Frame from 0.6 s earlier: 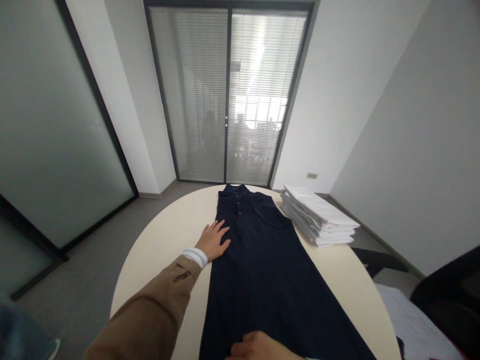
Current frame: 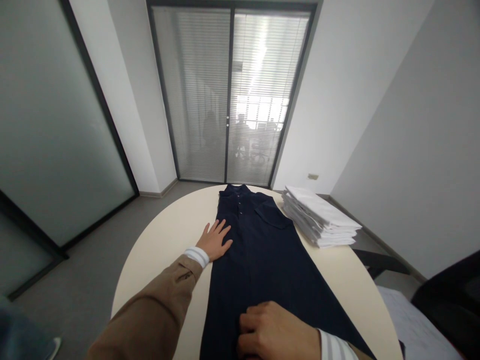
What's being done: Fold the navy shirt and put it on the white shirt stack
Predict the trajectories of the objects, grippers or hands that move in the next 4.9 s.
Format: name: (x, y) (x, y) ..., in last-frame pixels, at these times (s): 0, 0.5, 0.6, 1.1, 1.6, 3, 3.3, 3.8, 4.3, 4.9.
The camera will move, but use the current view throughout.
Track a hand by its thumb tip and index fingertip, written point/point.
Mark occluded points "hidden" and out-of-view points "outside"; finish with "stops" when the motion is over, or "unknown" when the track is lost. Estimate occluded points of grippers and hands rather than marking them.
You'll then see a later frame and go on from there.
navy shirt: (255, 268) (256, 265) (256, 261) (246, 250) (239, 237) (258, 251) (258, 251) (256, 251) (253, 251) (252, 252)
left hand: (232, 241)/(231, 227) (234, 244)/(235, 229) (234, 245)/(236, 230) (236, 246)/(237, 229) (238, 247)/(240, 229) (246, 271)/(255, 248) (245, 272)/(254, 249) (238, 274)/(250, 250) unknown
right hand: outside/(242, 357) outside (244, 319)/(239, 314) (234, 213)/(233, 208) (227, 194)/(228, 190) (278, 217)/(280, 213) (283, 221)/(285, 214) (283, 217)/(277, 209) (258, 221)/(250, 205) (252, 228)/(253, 224)

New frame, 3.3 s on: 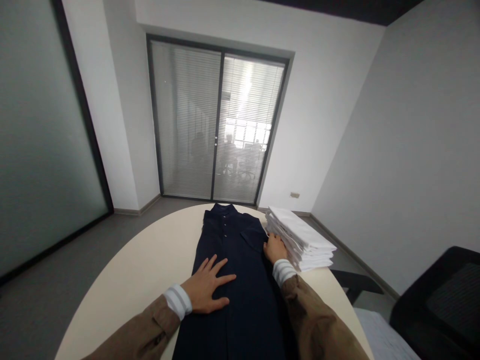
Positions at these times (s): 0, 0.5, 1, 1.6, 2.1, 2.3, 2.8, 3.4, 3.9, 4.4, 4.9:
navy shirt: (241, 278) (239, 279) (236, 279) (234, 280) (232, 283) (231, 284) (227, 281) (226, 280) (224, 288) stops
right hand: (266, 243)/(268, 235) (266, 240)/(260, 230) (242, 245)/(234, 227) (235, 252)/(237, 247) (237, 256)/(231, 249) (241, 258)/(233, 253) (247, 264)/(238, 262) (244, 266)/(237, 260) (242, 270)/(235, 260) (242, 268)/(239, 254) (240, 274)/(236, 257)

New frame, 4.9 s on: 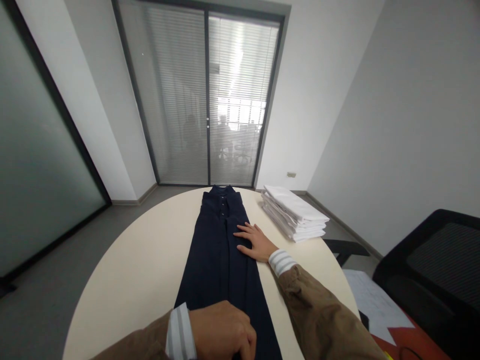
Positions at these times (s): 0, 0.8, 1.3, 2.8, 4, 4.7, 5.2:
navy shirt: (222, 262) (223, 260) (225, 263) (224, 247) (222, 283) (225, 280) (226, 280)
left hand: outside (247, 323)/(248, 325) (228, 268)/(225, 248) (204, 209)/(205, 205) (208, 248)/(206, 246) (208, 234)/(206, 230) (208, 252)/(211, 236)
right hand: (238, 248)/(233, 234) (233, 258)/(227, 238) (234, 262)/(227, 241) (243, 210)/(242, 205) (244, 248)/(245, 245) (246, 237)/(251, 219) (246, 254)/(244, 238)

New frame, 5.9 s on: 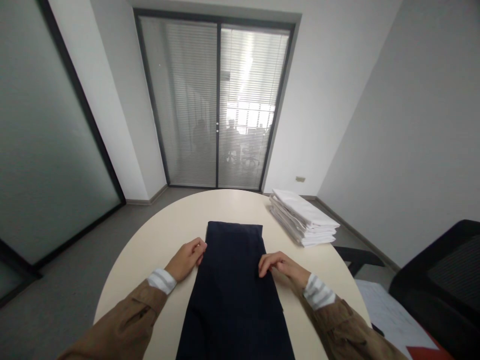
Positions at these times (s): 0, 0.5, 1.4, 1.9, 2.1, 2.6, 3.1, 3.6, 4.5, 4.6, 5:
navy shirt: (234, 282) (236, 276) (239, 267) (239, 272) (239, 270) (240, 273) (241, 273) (241, 278) (238, 274) (238, 272) (236, 264)
left hand: (209, 244)/(205, 255) (217, 253)/(218, 240) (217, 231)/(214, 222) (215, 229)/(212, 222) (218, 229)/(214, 220) (218, 229)/(219, 228) (217, 235)/(216, 220) (215, 236)/(215, 221) (218, 245)/(220, 232) (217, 242)/(219, 230) (220, 247)/(223, 237)
right hand: (273, 265)/(260, 277) (256, 254)/(254, 238) (258, 236)/(259, 227) (262, 236)/(259, 228) (258, 234)/(258, 224) (259, 243)/(255, 225) (257, 235)/(255, 221) (255, 232)/(254, 223) (244, 257)/(239, 238) (242, 255)/(240, 235) (248, 249)/(243, 243)

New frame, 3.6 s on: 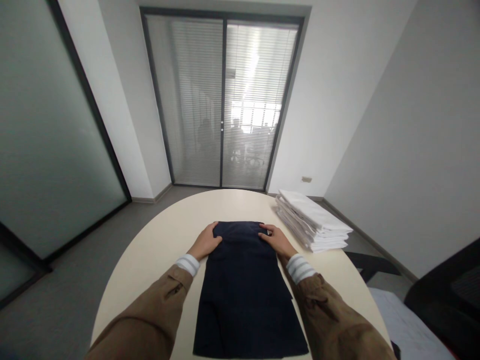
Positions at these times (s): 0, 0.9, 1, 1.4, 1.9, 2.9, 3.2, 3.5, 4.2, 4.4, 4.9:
navy shirt: (245, 281) (243, 278) (242, 276) (241, 267) (242, 257) (241, 256) (241, 257) (242, 256) (240, 247) stops
left hand: (219, 237)/(220, 222) (222, 246)/(224, 234) (221, 244)/(223, 231) (225, 249)/(227, 239) (232, 278)/(231, 261) (230, 262)/(228, 257) (223, 301)/(234, 260) (220, 282)/(233, 262) (224, 258)/(216, 241) (222, 258)/(220, 246) (226, 253)/(218, 253)
right hand: (260, 234)/(259, 225) (248, 260)/(244, 240) (247, 258)/(245, 238) (253, 252)/(248, 246) (252, 254)/(248, 245) (276, 284)/(256, 261) (270, 269)/(258, 259) (270, 262)/(263, 248) (268, 255)/(271, 240) (269, 252)/(270, 242) (263, 257)/(268, 253)

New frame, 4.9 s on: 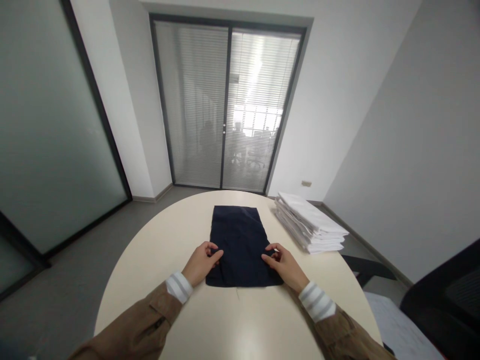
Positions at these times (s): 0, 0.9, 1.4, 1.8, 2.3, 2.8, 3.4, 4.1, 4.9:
navy shirt: (241, 245) (241, 251) (242, 248) (242, 247) (241, 247) (241, 247) (240, 245) (242, 246) (243, 260)
left hand: (227, 250)/(218, 250) (222, 258)/(211, 257) (231, 281)/(233, 246) (229, 264)/(232, 257) (226, 255)/(231, 251) (221, 258)/(230, 257) (220, 276)/(228, 271) (230, 279)/(236, 259) (227, 308)/(255, 276)
right hand: (261, 254)/(266, 251) (262, 269)/(264, 258) (264, 264)/(263, 248) (263, 270)/(262, 247) (264, 257)/(266, 248) (266, 259)/(265, 256) (268, 277)/(260, 275) (239, 271)/(233, 249) (231, 240)/(232, 225)

